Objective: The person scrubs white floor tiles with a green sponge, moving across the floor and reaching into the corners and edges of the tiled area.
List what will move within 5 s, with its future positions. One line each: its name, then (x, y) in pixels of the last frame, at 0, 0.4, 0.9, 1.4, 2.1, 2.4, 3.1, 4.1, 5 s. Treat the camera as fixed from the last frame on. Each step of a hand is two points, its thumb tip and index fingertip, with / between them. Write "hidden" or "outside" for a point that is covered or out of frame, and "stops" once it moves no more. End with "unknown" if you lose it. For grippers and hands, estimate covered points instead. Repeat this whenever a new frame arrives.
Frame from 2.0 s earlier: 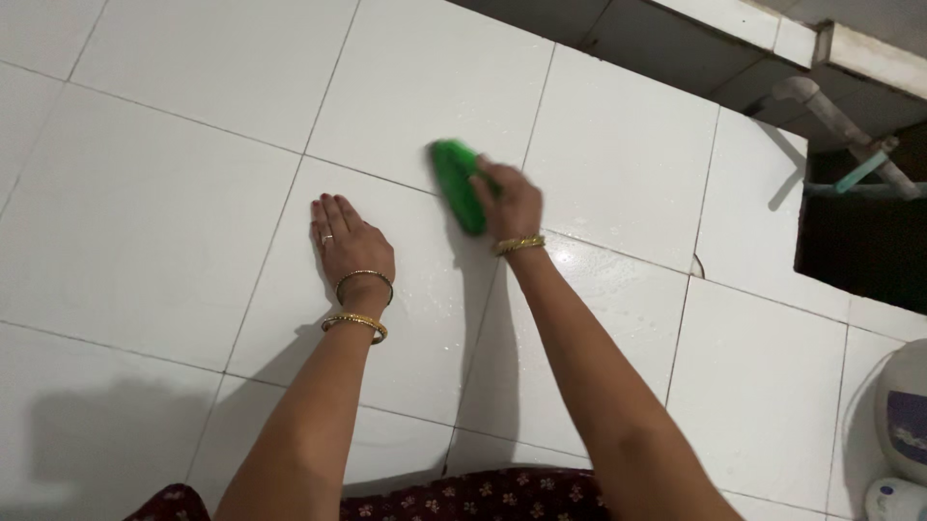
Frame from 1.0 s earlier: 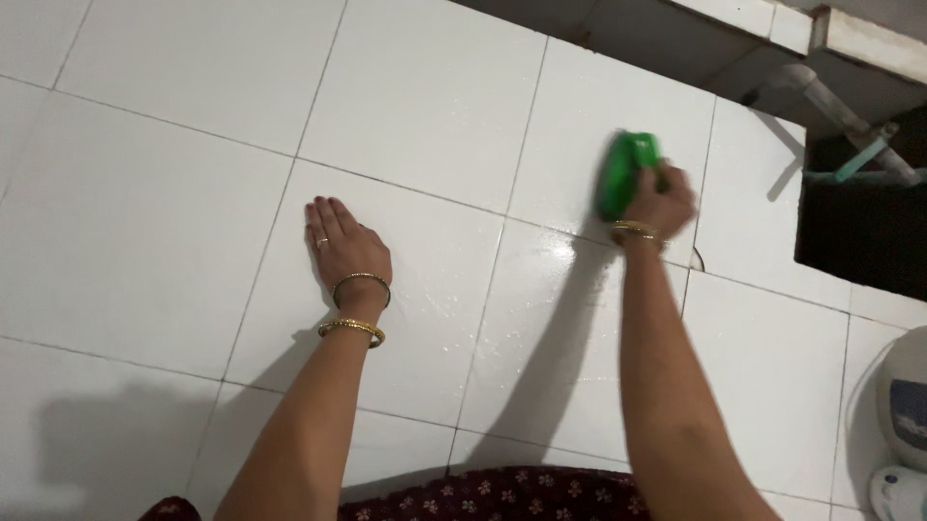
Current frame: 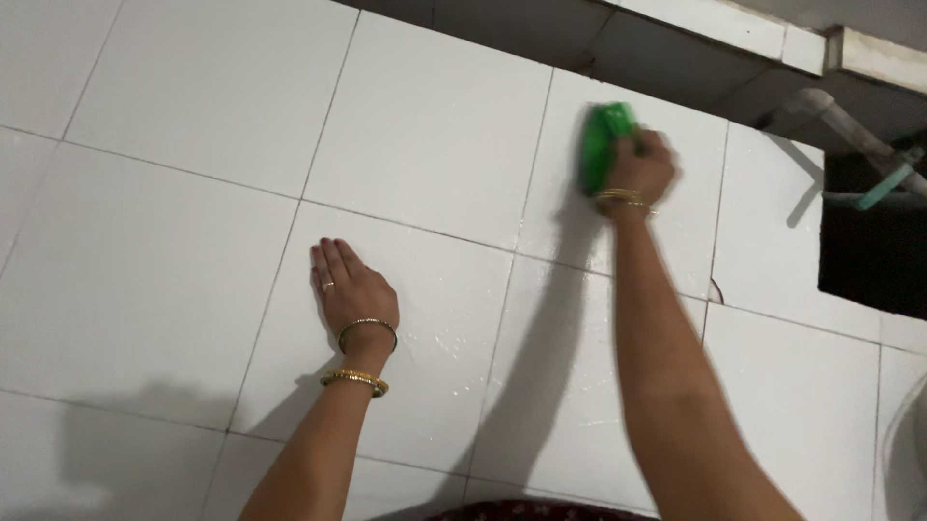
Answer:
green scrub brush: (607, 146) (559, 89) (250, 197) (662, 163) (393, 301) (554, 266) (441, 338) (472, 232) (600, 105)
left hand: (366, 268)/(335, 242) (366, 269)/(336, 243) (370, 281)/(339, 250) (367, 269)/(336, 243) (338, 303)/(329, 273) (333, 314)/(320, 287) (339, 317)/(321, 286) (371, 251)/(326, 223) (372, 240)/(330, 210)
right hand: (626, 139)/(632, 132) (575, 86)/(577, 75) (266, 182)/(247, 164) (683, 167)/(692, 148) (402, 298)/(397, 280) (573, 262)/(568, 260) (452, 335)/(450, 334) (484, 229)/(487, 210) (622, 103)/(627, 88)

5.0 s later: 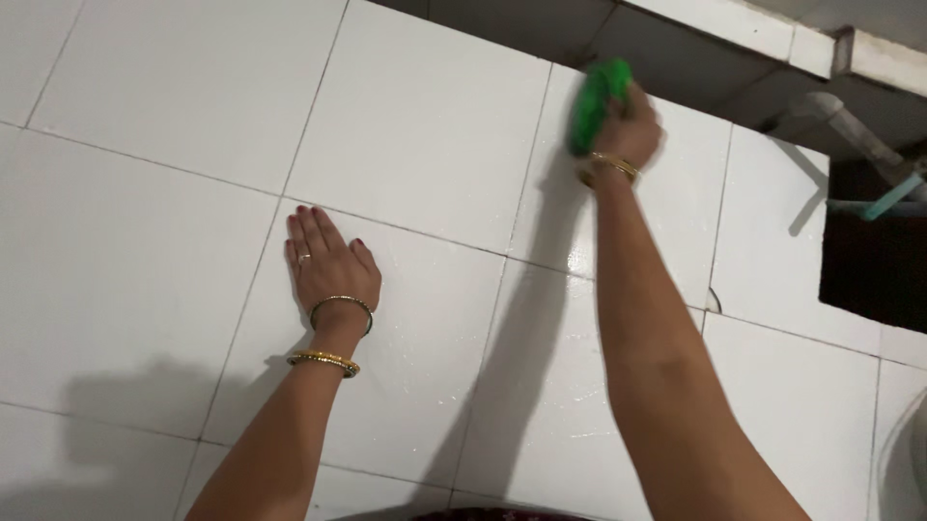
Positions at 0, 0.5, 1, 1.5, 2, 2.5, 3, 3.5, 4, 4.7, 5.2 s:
green scrub brush: (598, 106) (303, 156) (687, 148) (452, 48) (543, 66) (639, 100) (380, 163) (800, 236) (507, 127) (593, 293) (346, 403)
left hand: (356, 242)/(312, 210) (356, 243)/(312, 211) (357, 242)/(314, 211) (355, 241)/(312, 209) (354, 242)/(313, 211) (354, 244)/(311, 212) (356, 240)/(313, 208) (355, 241)/(313, 209) (354, 241)/(309, 208) (325, 321)/(313, 284) (250, 364)/(242, 331)
right hand: (621, 104)/(626, 88) (330, 148)/(313, 120) (704, 144)/(717, 128) (460, 45)/(469, 24) (561, 62)/(570, 40) (677, 84)/(663, 78) (395, 161)/(387, 133) (823, 244)/(844, 235) (541, 140)/(528, 106) (611, 299)/(617, 282) (358, 405)/(351, 389)

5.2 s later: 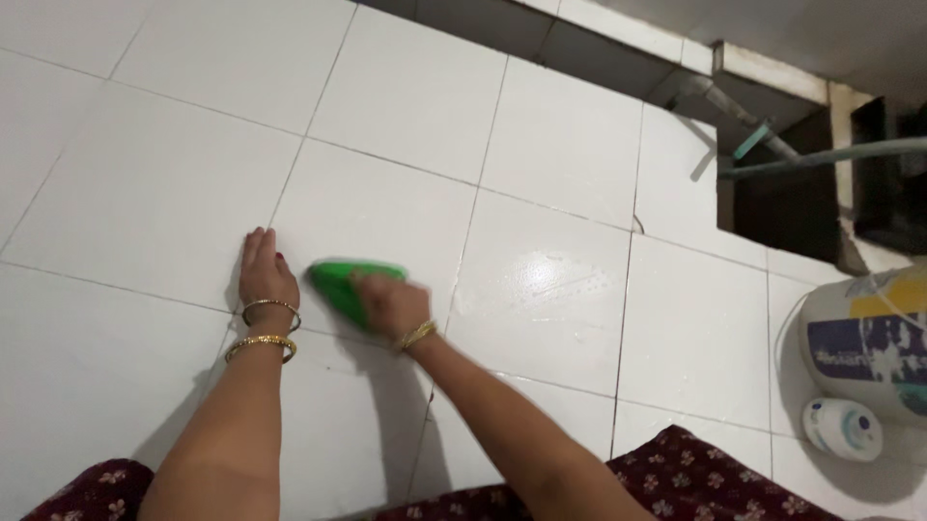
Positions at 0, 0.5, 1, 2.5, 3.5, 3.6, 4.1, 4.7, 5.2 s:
green scrub brush: (353, 289) (563, 181) (283, 212) (184, 66) (261, 107) (247, 104) (174, 137) (139, 113) (133, 45)
left hand: (277, 256)/(271, 232) (273, 264)/(258, 246) (299, 217)/(263, 196) (219, 98)/(196, 69) (283, 136)/(274, 110) (267, 137)/(258, 110) (210, 167)/(189, 135) (179, 142)/(154, 109) (176, 75)/(147, 44)
right hand: (364, 289)/(357, 280) (578, 186)/(582, 172) (310, 222)/(306, 199) (331, 199)/(332, 122) (319, 187)/(302, 108) (322, 188)/(302, 107) (317, 187)/(300, 104) (323, 193)/(294, 118) (318, 189)/(287, 111)

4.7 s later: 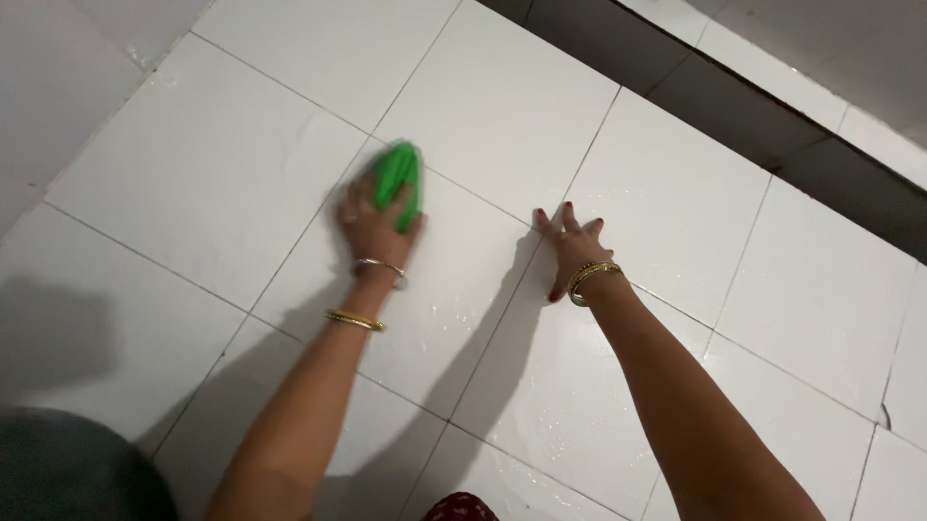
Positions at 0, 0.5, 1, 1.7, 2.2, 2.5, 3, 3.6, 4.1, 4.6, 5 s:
green scrub brush: (395, 185) (402, 109) (461, 110) (412, 118) (511, 211) (380, 132) (535, 175) (522, 155) (377, 105) (450, 153) (451, 169)
left hand: (423, 220)/(410, 184) (431, 144)/(415, 109) (484, 149)/(475, 109) (437, 154)/(425, 117) (511, 254)/(520, 218) (406, 172)/(395, 136) (541, 217)/(545, 183) (532, 196)/(532, 162) (406, 142)/(389, 110) (465, 194)/(465, 156) (466, 209)/(463, 172)

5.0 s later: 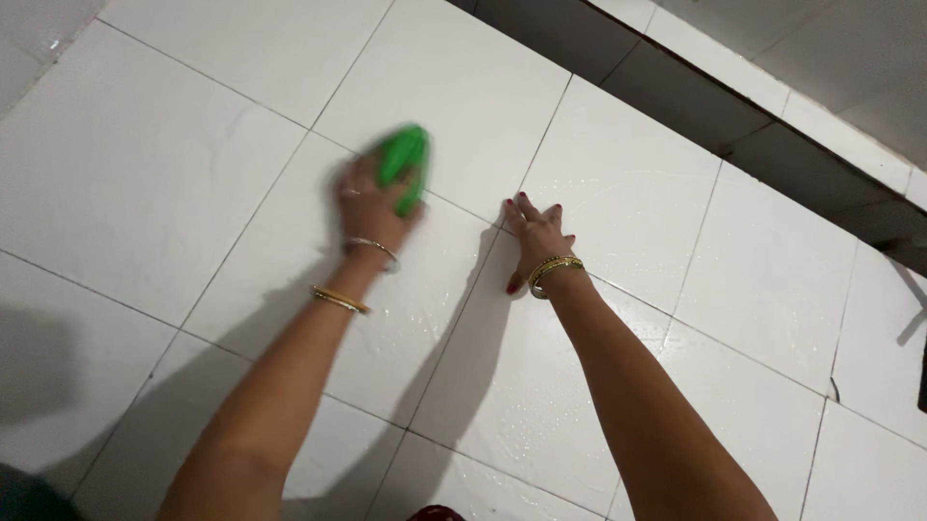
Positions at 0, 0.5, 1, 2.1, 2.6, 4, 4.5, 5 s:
green scrub brush: (401, 168) (321, 134) (469, 209) (286, 127) (419, 203) (440, 243) (220, 112) (544, 198)
left hand: (421, 209)/(414, 170) (355, 173)/(334, 138) (475, 254)/(482, 222) (328, 165)/(305, 130) (430, 247)/(432, 210) (448, 289)/(449, 254) (270, 145)/(239, 115) (547, 239)/(551, 203)
right hand: (511, 298)/(508, 200) (514, 298)/(508, 200) (512, 297)/(507, 197) (514, 296)/(506, 199) (511, 297)/(512, 205) (486, 315)/(495, 219) (484, 317)/(507, 233) (518, 328)/(531, 265)

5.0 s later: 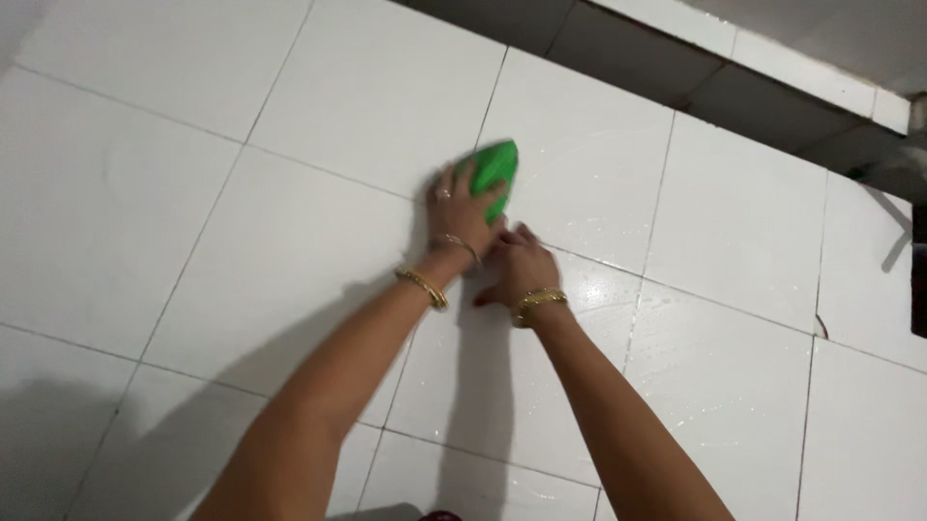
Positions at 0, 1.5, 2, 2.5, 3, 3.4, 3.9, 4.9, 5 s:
green scrub brush: (490, 177) (486, 265) (505, 261) (438, 258) (555, 290) (490, 323) (639, 257) (613, 200) (566, 199)
left hand: (499, 218)/(498, 181) (504, 305)/(501, 267) (526, 299)/(517, 263) (470, 294)/(452, 260) (544, 311)/(562, 303) (441, 318)/(437, 287) (460, 323)/(432, 297) (449, 277)/(430, 251) (448, 278)/(430, 252)
right hand: (480, 312)/(486, 246) (543, 335)/(552, 259) (558, 382)/(552, 284) (556, 382)/(571, 284) (582, 291)/(580, 268) (494, 348)/(491, 302) (661, 271)/(657, 229) (629, 216)/(637, 170) (574, 214)/(581, 167)

